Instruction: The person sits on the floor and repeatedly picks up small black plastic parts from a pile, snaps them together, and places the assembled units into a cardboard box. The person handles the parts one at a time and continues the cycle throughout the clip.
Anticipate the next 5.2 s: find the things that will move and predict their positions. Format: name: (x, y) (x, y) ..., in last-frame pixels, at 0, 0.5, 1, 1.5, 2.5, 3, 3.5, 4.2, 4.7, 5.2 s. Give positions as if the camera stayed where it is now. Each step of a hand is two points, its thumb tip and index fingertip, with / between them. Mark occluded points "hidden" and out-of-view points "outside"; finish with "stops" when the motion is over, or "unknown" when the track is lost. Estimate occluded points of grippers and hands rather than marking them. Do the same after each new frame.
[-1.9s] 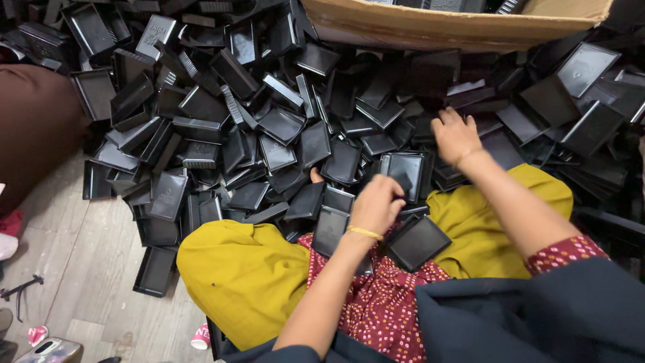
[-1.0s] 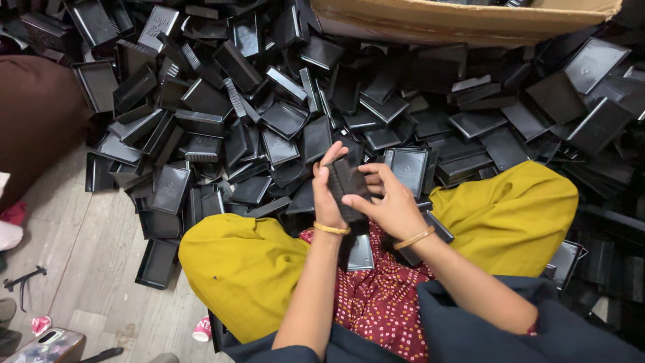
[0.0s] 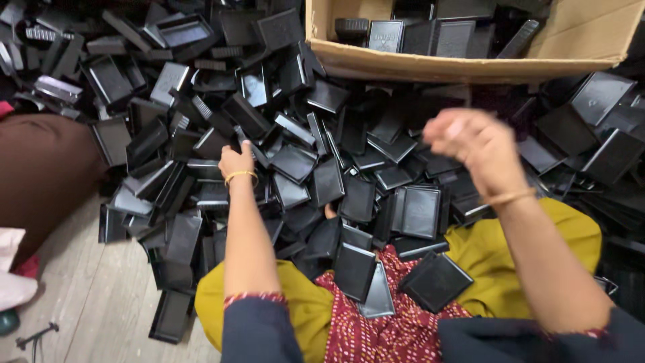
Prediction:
black ribbed plastic case half: (249, 147) (300, 184) (353, 219) (357, 227) hidden hidden hidden hidden hidden hidden
black plastic case half: (419, 212) (414, 204) (371, 215) (358, 231) hidden hidden hidden hidden hidden hidden
black ribbed plastic case half: hidden hidden hidden hidden (312, 153) (329, 223) (308, 229) (330, 235) (338, 229) (337, 231)
black plastic case half: hidden hidden hidden hidden hidden (365, 213) (339, 178) hidden hidden hidden
black plastic case half: hidden hidden hidden hidden hidden hidden hidden (355, 226) (353, 222) (340, 238)
left hand: (248, 136)/(228, 141) (309, 195)/(290, 162) (331, 195)/(351, 186) (318, 193)/(334, 206) (321, 180)/(318, 164) (323, 228)/(305, 206) (286, 243)/(280, 216) (300, 214)/(326, 192) (310, 208)/(332, 190) (309, 206)/(304, 221)
right hand: (451, 130)/(442, 122) (398, 222)/(405, 178) (362, 234)/(367, 174) (371, 237)/(352, 217) (376, 177)/(376, 153) (373, 218)/(366, 199) (371, 143)/(352, 132) (355, 251)/(354, 203) (354, 256)/(353, 214) (353, 256)/(351, 227)

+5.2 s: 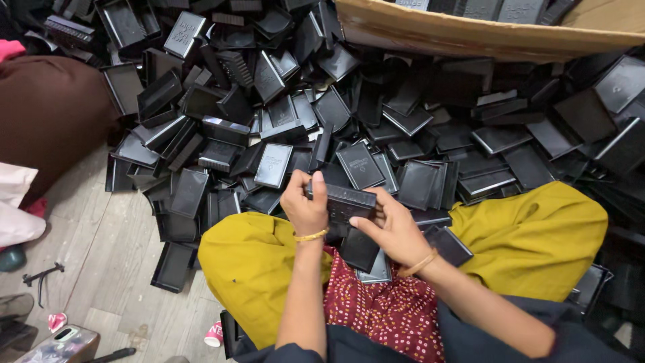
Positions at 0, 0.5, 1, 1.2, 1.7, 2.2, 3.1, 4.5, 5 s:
black ribbed plastic case half: hidden hidden hidden hidden hidden (323, 168) (312, 204) (371, 232) (431, 68)
black plastic case half: hidden hidden hidden hidden hidden hidden (384, 194) (376, 235) (435, 71)
left hand: (317, 173)/(310, 188) (110, 129)/(126, 133) (139, 114)/(133, 112) (162, 115)/(152, 110) (274, 166)/(271, 154) (313, 200)/(313, 176) (286, 190)/(282, 164) (337, 190)/(353, 200) (356, 179)/(349, 182)
right hand: (356, 225)/(356, 197) (398, 22)/(381, 6) (251, 46)/(213, 1) (247, 57)/(223, 20) (300, 115)/(300, 109) (372, 191)/(357, 159) (388, 224)/(386, 195) (383, 238)/(366, 232) (483, 83)/(458, 81)

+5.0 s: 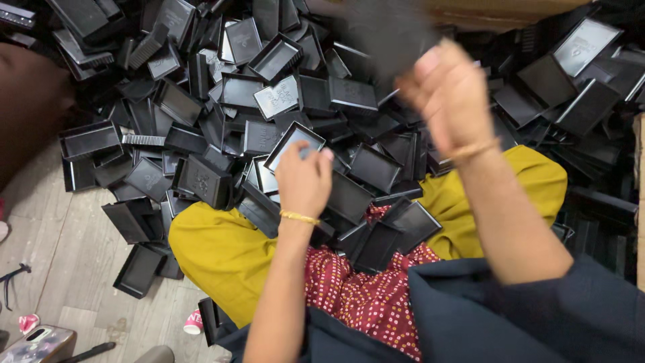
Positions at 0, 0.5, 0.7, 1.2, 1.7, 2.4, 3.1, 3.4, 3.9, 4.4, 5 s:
black ribbed plastic case half: hidden (349, 180) (335, 184) (340, 190) (328, 190) hidden hidden hidden hidden hidden hidden
black plastic case half: hidden (378, 160) (356, 179) (351, 186) (330, 198) hidden hidden hidden hidden hidden hidden
black ribbed plastic case half: hidden hidden hidden hidden hidden (305, 165) (329, 175) (335, 167) (339, 163) hidden hidden
black plastic case half: hidden hidden hidden hidden hidden (344, 196) (343, 169) (343, 171) (341, 169) hidden hidden
left hand: (328, 156)/(322, 161) (333, 171)/(328, 143) (315, 160)/(338, 145) (318, 161)/(341, 143) (279, 156)/(307, 174) (295, 158)/(284, 139) (305, 147)/(324, 136) (313, 147)/(331, 134) (306, 136)/(308, 147) (341, 171)/(338, 145) (266, 149)/(286, 142)
right hand: (442, 47)/(419, 47) (376, 166)/(380, 148) (352, 203)/(360, 176) (346, 206)/(359, 163) (341, 223)/(343, 193) (357, 187)/(356, 175) (341, 196)/(346, 148) (346, 193)/(343, 154) (351, 176)/(354, 154) (379, 154)/(357, 118) (368, 175)/(358, 154)

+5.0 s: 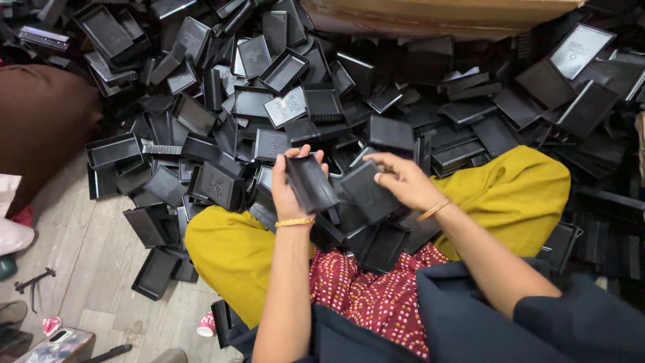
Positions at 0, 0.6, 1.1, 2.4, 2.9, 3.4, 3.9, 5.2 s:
black plastic case half: (310, 183) (296, 186) (303, 183) (329, 193) hidden hidden hidden hidden
black plastic case half: (371, 191) (380, 167) (380, 167) (380, 167) hidden hidden hidden hidden
black ribbed plastic case half: hidden (346, 187) (330, 179) (331, 187) hidden hidden hidden hidden
black ribbed plastic case half: hidden hidden hidden hidden (284, 186) (286, 176) (323, 177) hidden
black plastic case half: hidden hidden hidden hidden hidden (355, 162) (340, 174) hidden
left hand: (276, 157)/(295, 149) (256, 170)/(280, 149) (273, 164)/(292, 146) (310, 161)/(294, 182) (316, 225)/(327, 216) (274, 182)/(267, 150) (296, 164)/(313, 144) (303, 162)/(294, 134)
right hand: (374, 180)/(364, 160) (343, 215)/(371, 171) (340, 211)/(344, 166) (341, 213)/(345, 197) (363, 154)/(357, 150) (370, 183)/(362, 141) (331, 206)/(341, 160) (374, 161)/(370, 139)

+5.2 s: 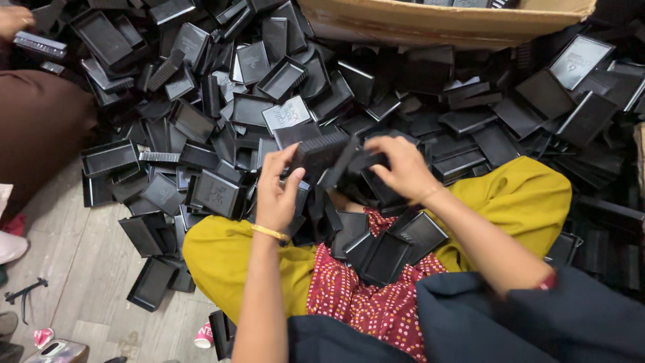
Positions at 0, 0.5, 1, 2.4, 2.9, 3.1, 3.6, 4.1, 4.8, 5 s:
black ribbed plastic case half: (321, 153) (324, 188) (323, 191) hidden hidden hidden hidden hidden hidden hidden
black plastic case half: (365, 161) (344, 179) (338, 181) hidden hidden hidden hidden hidden hidden hidden
black ribbed plastic case half: hidden hidden hidden (311, 165) (338, 181) (347, 191) (359, 100) hidden hidden hidden
black plastic case half: hidden hidden hidden (375, 173) (351, 177) (347, 199) (363, 103) hidden hidden hidden
black ribbed plastic case half: hidden hidden hidden hidden hidden hidden hidden (314, 160) (330, 183) (332, 186)
black plastic case half: hidden hidden hidden hidden hidden hidden hidden (368, 170) (340, 182) (333, 192)
left hand: (303, 171)/(294, 143) (305, 168)/(312, 153) (299, 164)/(319, 144) (301, 178)/(295, 140) (322, 160)/(335, 144) (318, 153)/(336, 160) (284, 150)/(273, 145) (292, 162)/(290, 142) (304, 152)/(330, 146) (288, 152)/(315, 166)
right hand: (374, 169)/(370, 147) (363, 177)/(357, 174) (342, 204)/(344, 169) (375, 196)/(394, 153) (352, 199)/(357, 165) (361, 192)/(349, 190) (378, 110)/(400, 115) (360, 178)/(379, 136) (344, 207)/(347, 182) (346, 211)/(346, 192)

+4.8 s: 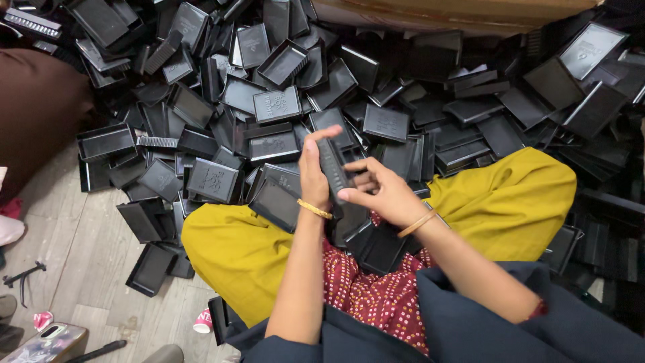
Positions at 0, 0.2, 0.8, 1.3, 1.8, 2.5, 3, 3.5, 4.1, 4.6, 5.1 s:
black ribbed plastic case half: hidden hidden (277, 140) (277, 131) (303, 154) (397, 15) hidden hidden hidden hidden hidden
black plastic case half: (331, 126) (331, 126) (331, 126) (331, 114) (317, 145) (399, 16) hidden hidden hidden hidden hidden
black ribbed plastic case half: hidden hidden hidden hidden hidden hidden (252, 161) (289, 161) (300, 165) hidden hidden
black plastic case half: hidden hidden hidden hidden hidden (290, 171) (287, 169) (303, 153) (302, 172) hidden hidden
black ribbed plastic case half: hidden hidden hidden hidden hidden hidden hidden hidden hidden (243, 140) (271, 140)
black plastic case half: hidden hidden hidden hidden hidden hidden hidden hidden hidden (307, 159) (320, 171)
left hand: (305, 139)/(332, 133) (289, 139)/(316, 154) (285, 154)/(289, 134) (265, 127)/(258, 125) (278, 132)/(291, 113) (221, 136)/(202, 133) (248, 152)/(234, 128) (257, 140)/(283, 125) (246, 142)/(275, 156) (229, 129)/(228, 139) (277, 155)/(258, 130)
right hand: (345, 196)/(348, 171) (346, 200)/(347, 181) (416, 36)/(417, 25) (329, 138)/(347, 112) (320, 166)/(322, 138) (428, 39)/(424, 31) (296, 200)/(292, 170) (309, 177)/(314, 140) (316, 190)/(324, 167) (415, 39)/(406, 23) (338, 188)/(335, 162)

